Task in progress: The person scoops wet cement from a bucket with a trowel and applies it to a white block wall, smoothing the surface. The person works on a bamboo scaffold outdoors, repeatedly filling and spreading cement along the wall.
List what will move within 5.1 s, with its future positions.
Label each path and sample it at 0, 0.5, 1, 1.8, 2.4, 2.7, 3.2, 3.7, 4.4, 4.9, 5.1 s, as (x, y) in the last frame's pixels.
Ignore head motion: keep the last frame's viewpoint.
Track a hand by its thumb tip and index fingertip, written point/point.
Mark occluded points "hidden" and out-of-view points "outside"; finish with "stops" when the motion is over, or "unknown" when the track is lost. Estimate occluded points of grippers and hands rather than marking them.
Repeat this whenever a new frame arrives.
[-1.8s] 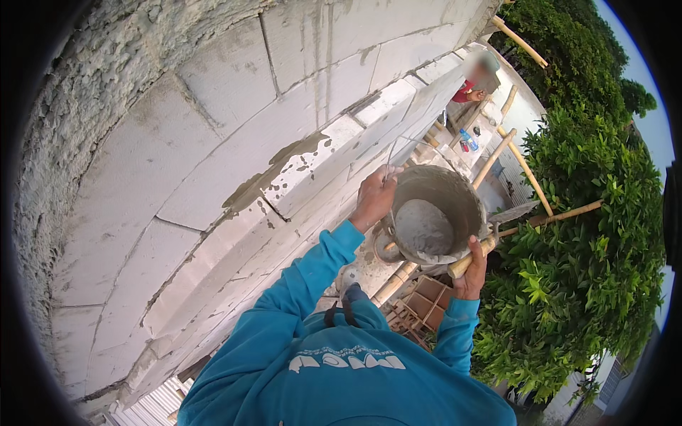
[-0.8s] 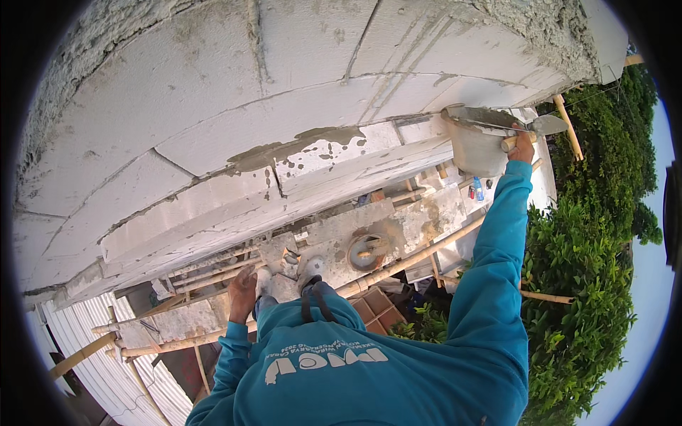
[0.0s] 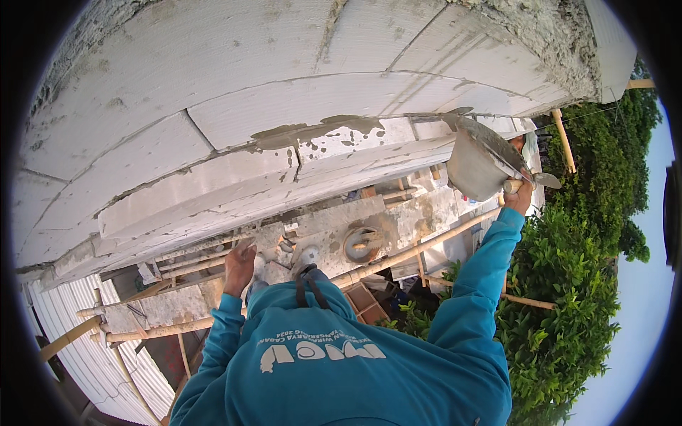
grey cement bucket: (483, 159) (449, 158) (438, 161) (358, 199) (293, 196) (288, 236) (255, 252) (183, 272) (166, 289) (170, 285) (171, 286)
wooden-handled trowel: (533, 181) (518, 145) (505, 169) (447, 189) (366, 231) (378, 251) (341, 246) (191, 220) (280, 197) (381, 164) (355, 176)
left hand: (254, 247)/(252, 239) (247, 243)/(245, 236) (239, 244)/(237, 235) (238, 248)/(240, 239) (203, 238)/(226, 223) (232, 249)/(252, 238) (228, 280)/(231, 270) (184, 300)/(182, 299) (177, 316)/(165, 312) (179, 313)/(169, 311) (181, 314)/(171, 310)
right hand: (520, 168)/(522, 169) (497, 142)/(500, 139) (487, 159)/(489, 156) (432, 189)/(430, 181) (357, 227)/(359, 216) (351, 278)/(355, 254) (325, 289)/(335, 279) (223, 243)/(228, 218) (317, 217)/(322, 197) (405, 183)/(413, 178) (386, 199)/(391, 177)

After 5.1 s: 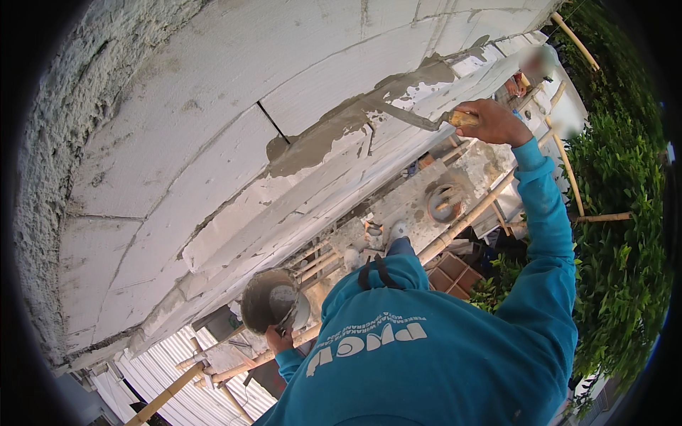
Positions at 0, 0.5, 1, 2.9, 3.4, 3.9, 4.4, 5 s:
grey cement bucket: (274, 302) (274, 300) (274, 300) (275, 294) (277, 295) (277, 300) (289, 324) (288, 319)
wooden-handled trowel: (424, 122) (470, 92) (471, 97) (384, 134) (357, 150) (269, 221) (245, 240) (217, 286)
left hand: (291, 326)/(280, 326) (288, 323)/(277, 324) (288, 324)/(277, 324) (292, 317)/(280, 318) (294, 319)/(282, 319) (290, 325)/(287, 323) (305, 343)/(303, 342) (302, 337)/(298, 337)
right hand: (459, 132)/(454, 112) (498, 106)/(497, 96) (497, 112)/(496, 105) (392, 154)/(389, 168) (367, 173)/(365, 184) (273, 255)/(282, 255) (248, 268)/(255, 275) (241, 307)/(251, 302)

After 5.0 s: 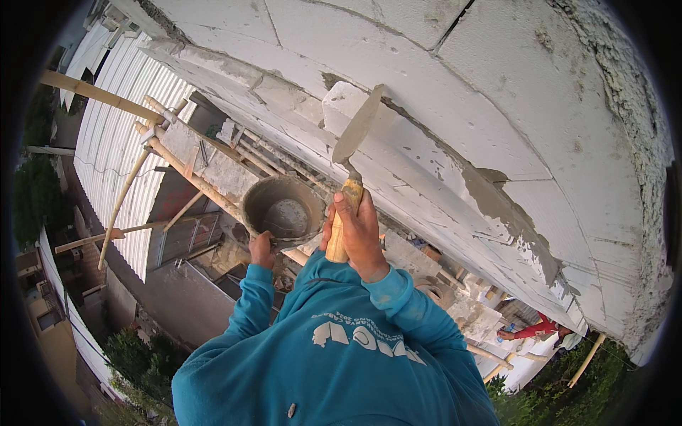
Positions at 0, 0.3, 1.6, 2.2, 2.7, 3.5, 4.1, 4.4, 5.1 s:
grey cement bucket: (281, 211) (289, 210) (287, 211) (286, 200) (299, 185) (315, 179) (370, 213) (411, 251) (466, 309)
wooden-handled trowel: (347, 151) (393, 149) (408, 184) (455, 205) (452, 237) (469, 246) (445, 291) (436, 303) (457, 326)
left hand: (269, 235)/(266, 229) (277, 233)/(271, 226) (274, 234)/(269, 225) (274, 231)/(268, 220) (279, 213)/(273, 200) (292, 199)/(290, 187) (340, 214)/(350, 209) (394, 242)/(399, 232) (455, 300)/(470, 287)
right hand: (339, 193)/(341, 198) (411, 191)/(414, 155) (430, 227)/(433, 202) (461, 249)/(474, 222) (445, 282)/(463, 266) (450, 279)/(456, 270) (415, 315)/(428, 315) (404, 328)/(415, 331) (438, 342)/(448, 335)

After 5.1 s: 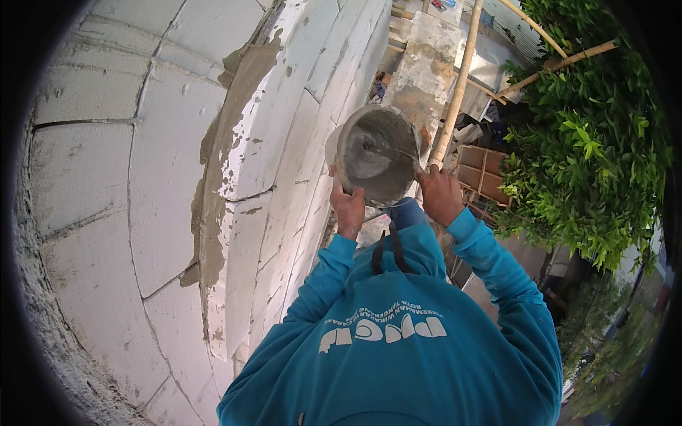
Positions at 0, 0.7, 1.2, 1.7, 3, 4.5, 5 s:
grey cement bucket: (374, 155) (376, 89) (397, 29) (412, 6) outside outside outside
wooden-handled trowel: (404, 158) (443, 106) (514, 111) (507, 51) outside outside outside
left hand: (359, 187)/(340, 164) (356, 116)/(344, 98) (373, 52)/(355, 39) (394, 21)/(379, 12) outside outside/(413, 16) (421, 0)/(406, 17)
right hand: (430, 187)/(420, 170) (467, 153)/(471, 131) (512, 156)/(519, 144) (520, 94)/(526, 79) outside outside outside

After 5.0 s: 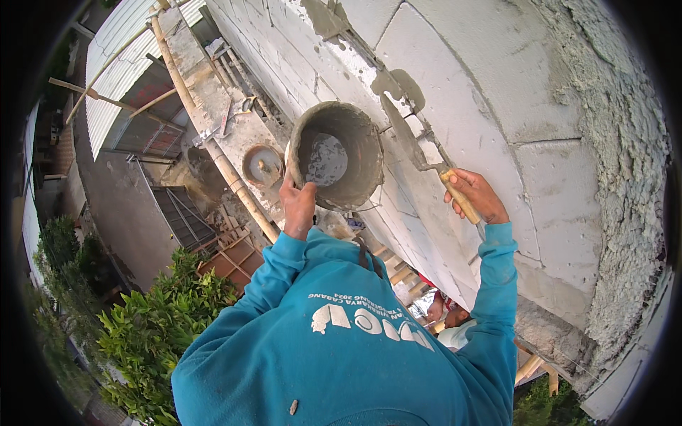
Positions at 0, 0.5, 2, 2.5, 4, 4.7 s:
grey cement bucket: (335, 155) (331, 162) (311, 160) (308, 158) (300, 157) (309, 144)
wooden-handled trowel: (418, 155) (389, 174) (381, 121) (441, 213) (437, 195) (438, 230)
left hand: (313, 185)/(304, 160) (311, 194)/(297, 165) (286, 191)/(273, 164) (281, 184)/(274, 160) (273, 180)/(266, 159) (278, 162)/(272, 139)
right hand: (450, 176)/(443, 176) (416, 204)/(420, 189) (403, 150)/(382, 152) (457, 244)/(444, 246) (456, 227)/(438, 227) (448, 269)/(438, 257)

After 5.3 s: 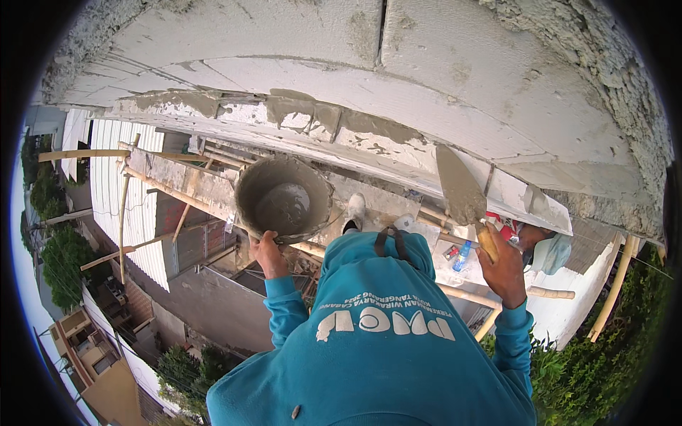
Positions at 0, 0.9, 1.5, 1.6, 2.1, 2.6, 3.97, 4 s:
grey cement bucket: (282, 200) (291, 236) (300, 219) (299, 224) (286, 240) (289, 224) (305, 230) (303, 231)
wooden-handled trowel: (467, 203) (449, 179) (340, 165) (335, 163) (300, 158) (326, 147) (315, 203) (313, 203)
left hand: (273, 233)/(259, 219) (293, 268)/(279, 261) (300, 254)/(284, 246) (302, 257)/(285, 249) (294, 270)/(277, 263) (293, 253)/(277, 247) (312, 266)/(287, 253) (312, 268)/(287, 255)
right hand: (480, 252)/(489, 221) (476, 218)/(477, 188) (376, 183)/(366, 184) (363, 175)/(356, 177) (328, 167)/(326, 169) (365, 159)/(360, 160) (366, 205)/(339, 195) (365, 205)/(339, 197)

